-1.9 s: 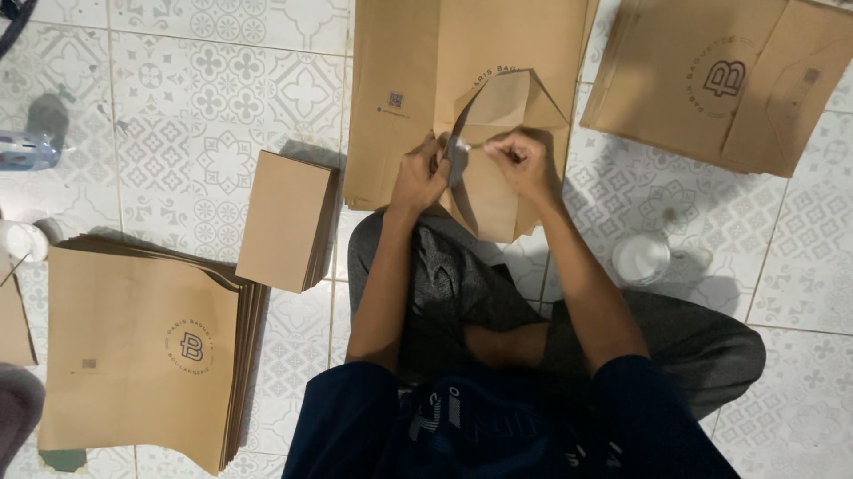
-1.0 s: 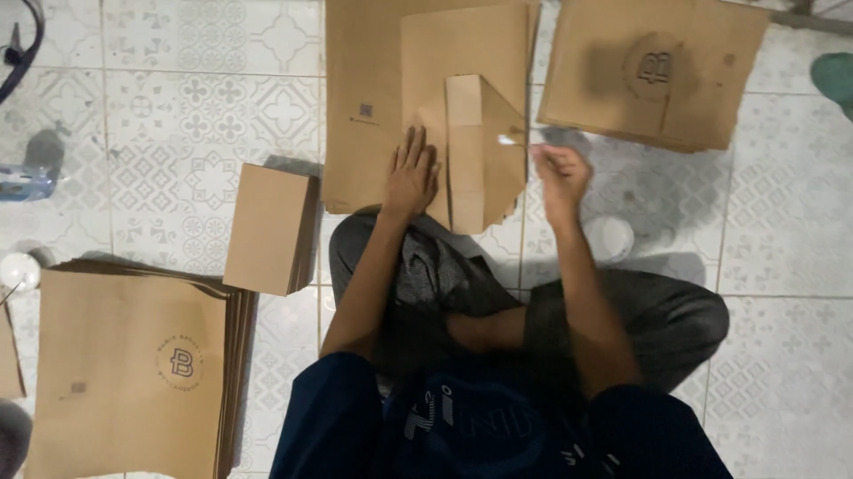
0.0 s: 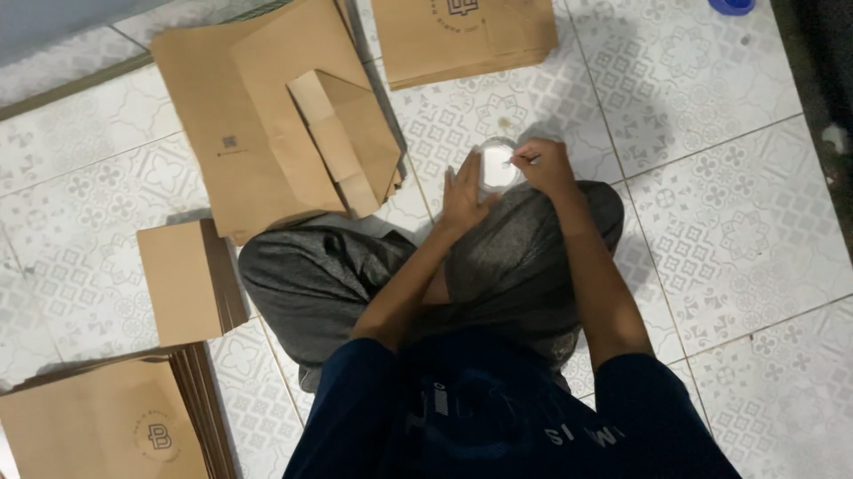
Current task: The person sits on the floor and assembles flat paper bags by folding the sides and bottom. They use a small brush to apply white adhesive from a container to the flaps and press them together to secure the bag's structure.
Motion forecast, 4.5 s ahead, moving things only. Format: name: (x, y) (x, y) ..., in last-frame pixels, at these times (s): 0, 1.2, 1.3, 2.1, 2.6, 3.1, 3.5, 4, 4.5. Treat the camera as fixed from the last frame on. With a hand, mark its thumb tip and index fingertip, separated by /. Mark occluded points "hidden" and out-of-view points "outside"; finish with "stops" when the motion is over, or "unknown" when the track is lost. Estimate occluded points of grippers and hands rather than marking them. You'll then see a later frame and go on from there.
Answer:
brown paper bag with folded bottom flaps: (320, 106) (315, 112) (317, 111) (313, 116) (306, 121) (298, 121) (292, 115) stops
small glue brush: (514, 161) (509, 155) (508, 154) (444, 138) (351, 128) (372, 137) (376, 136) (381, 146) (375, 144)
left hand: (500, 195)/(480, 153) (385, 180)/(363, 155) (375, 180)/(351, 158) (382, 167)/(362, 163) (409, 186)/(386, 145) (405, 186)/(388, 147) stops
right hand: (514, 157)/(513, 151) (523, 145)/(520, 137) (517, 146)/(514, 138) (450, 130)/(459, 118) (346, 132)/(347, 127) (373, 144)/(374, 137) (378, 141)/(375, 133) (379, 151)/(379, 147) (372, 149)/(374, 142)

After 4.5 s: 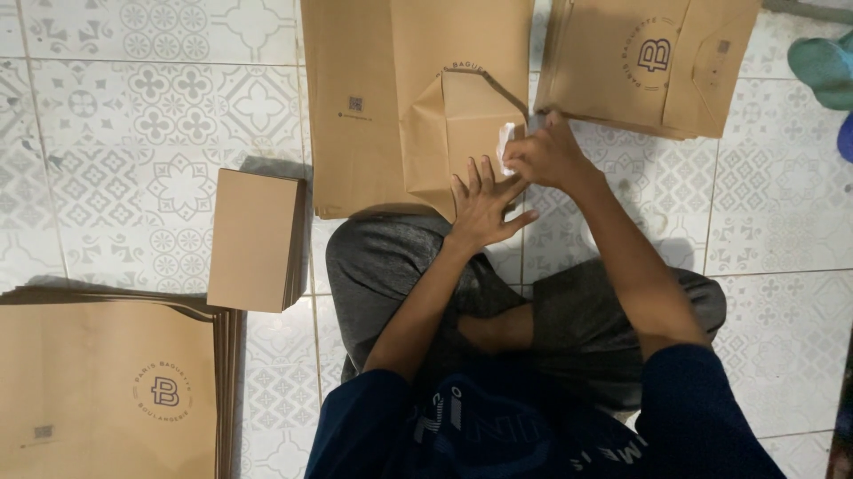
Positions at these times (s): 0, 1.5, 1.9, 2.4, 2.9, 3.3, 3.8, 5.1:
brown paper bag with folded bottom flaps: (462, 109) (485, 108) (485, 108) (480, 107) (465, 112) stops
small glue brush: (510, 162) (632, 227) (628, 218) (623, 205) (489, 142) (479, 147) (477, 123) (479, 137)
left hand: (541, 219)/(531, 175) (597, 254)/(593, 216) (588, 244)/(590, 214) (501, 204)/(487, 184) (473, 208)/(462, 180) (474, 204)/(462, 178) stops
right hand: (505, 166)/(511, 159) (631, 225)/(634, 219) (637, 211)/(641, 206) (640, 199)/(640, 189) (490, 141)/(489, 133) (475, 145)/(474, 141) (477, 122)/(477, 119) (479, 134)/(478, 133)

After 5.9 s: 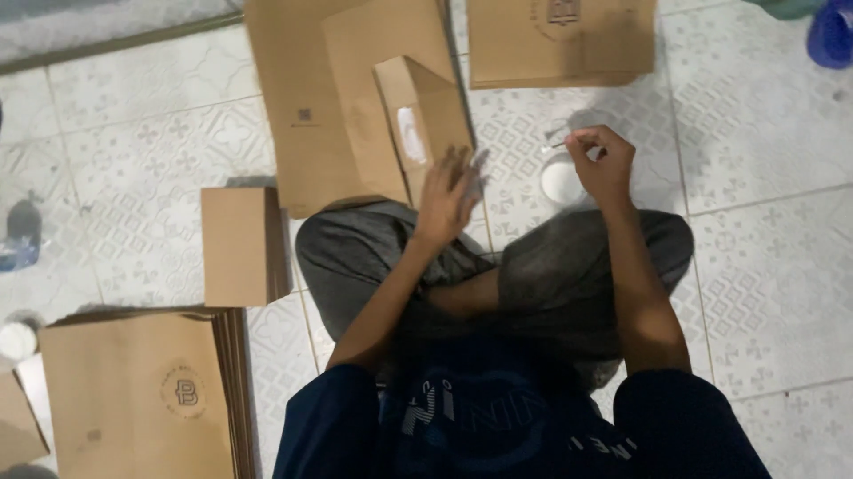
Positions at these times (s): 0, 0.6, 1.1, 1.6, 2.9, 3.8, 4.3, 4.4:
brown paper bag with folded bottom flaps: (397, 101) (397, 101) (397, 101) (397, 101) (418, 115) stops
small glue brush: (561, 144) (588, 177) (585, 167) (589, 155) (369, 104) (369, 96) (370, 105) (376, 85)
left hand: (479, 191)/(478, 162) (570, 213)/(547, 161) (562, 211)/(551, 156) (546, 227)/(537, 195) (375, 144)/(367, 127) (373, 152)/(364, 128) stops
right hand: (566, 135)/(571, 133) (587, 177)/(589, 173) (583, 165)/(583, 163) (595, 162)/(599, 147) (377, 103)/(371, 94) (376, 96)/(373, 89) (375, 102)/(374, 100) (385, 86)/(382, 81)

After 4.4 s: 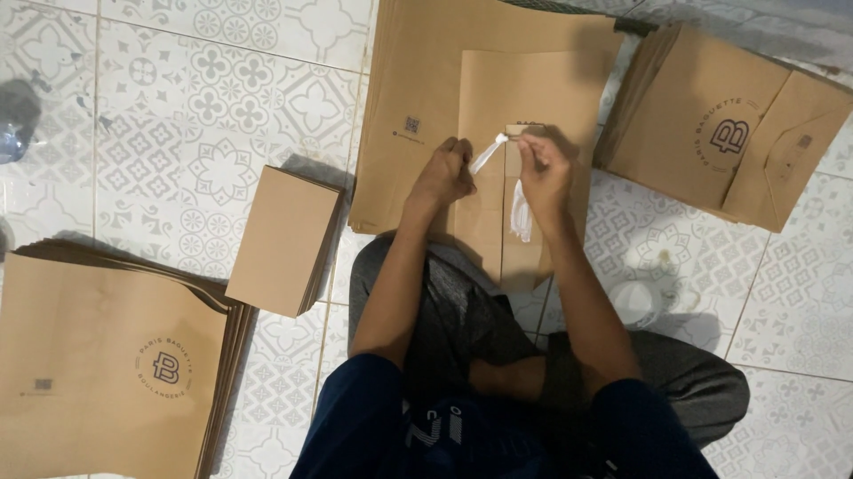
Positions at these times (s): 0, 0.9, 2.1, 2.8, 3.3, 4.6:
small glue brush: (513, 137) (590, 153) (583, 150) (534, 132) (551, 132) (613, 169)
left hand: (468, 192)/(468, 162) (556, 179)/(549, 140) (553, 187)/(548, 121) (513, 169)/(500, 123) (510, 168)/(499, 124) (542, 199)/(552, 159)
right hand: (522, 143)/(522, 136) (603, 154)/(612, 150) (593, 155)/(596, 150) (546, 137)/(551, 129) (563, 138)/(571, 128) (628, 175)/(650, 162)

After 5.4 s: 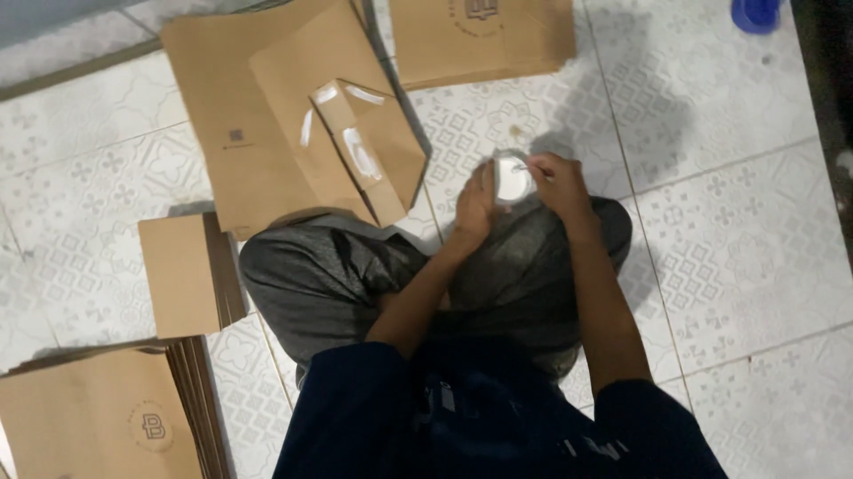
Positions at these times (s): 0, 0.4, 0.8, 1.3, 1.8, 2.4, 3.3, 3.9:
brown paper bag with folded bottom flaps: (339, 117) (339, 117) (339, 114) (323, 88) (319, 91) (325, 96) (323, 96) (316, 95)
small glue brush: (524, 166) (523, 169) (521, 172) (526, 160) (504, 150) (385, 166) (396, 140) (369, 148)
left hand: (507, 209)/(490, 158) (483, 203)/(474, 168) (406, 218)/(412, 182) (375, 195)/(384, 172) (385, 186)/(382, 165) (391, 191)/(376, 148) (391, 192)/(372, 146) (312, 177)/(297, 148)
right hand: (528, 164)/(526, 155) (528, 163)/(524, 158) (527, 166)/(522, 160) (538, 152)/(539, 144) (515, 145)/(518, 134) (389, 163)/(381, 157) (399, 146)/(395, 142) (380, 146)/(379, 138)

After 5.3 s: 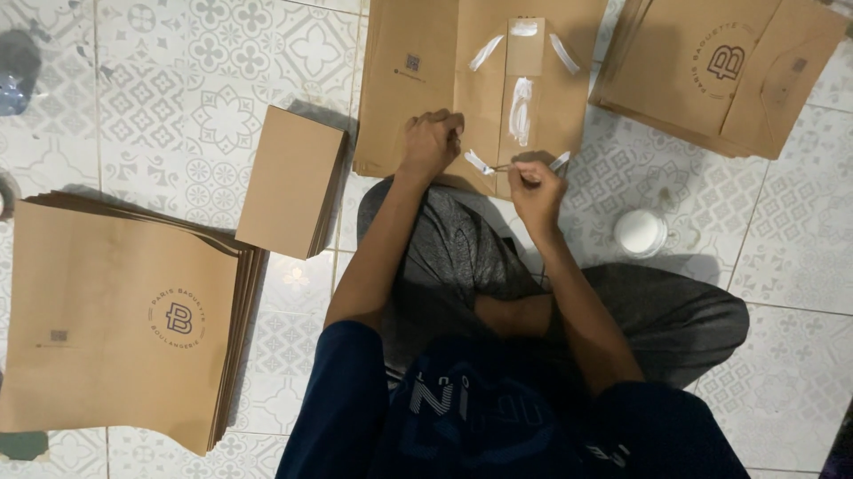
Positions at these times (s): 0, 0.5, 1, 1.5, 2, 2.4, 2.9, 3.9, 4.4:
small glue brush: (501, 168) (497, 168) (576, 201) (664, 235) (660, 229) (647, 215) (529, 183) (618, 196) (660, 228)
left hand: (453, 143)/(463, 128) (454, 141)/(463, 126) (506, 166)/(510, 148) (641, 263)/(634, 212) (628, 247)/(635, 205) (516, 224)/(502, 211) (501, 220)/(486, 208) (506, 225)/(495, 222) (616, 272)/(620, 248)
right hand: (513, 166)/(514, 164) (502, 165)/(503, 161) (593, 204)/(600, 201) (679, 232)/(681, 230) (669, 226)/(675, 225) (670, 218)/(676, 209) (534, 181)/(536, 175) (637, 199)/(643, 195) (677, 228)/(696, 219)

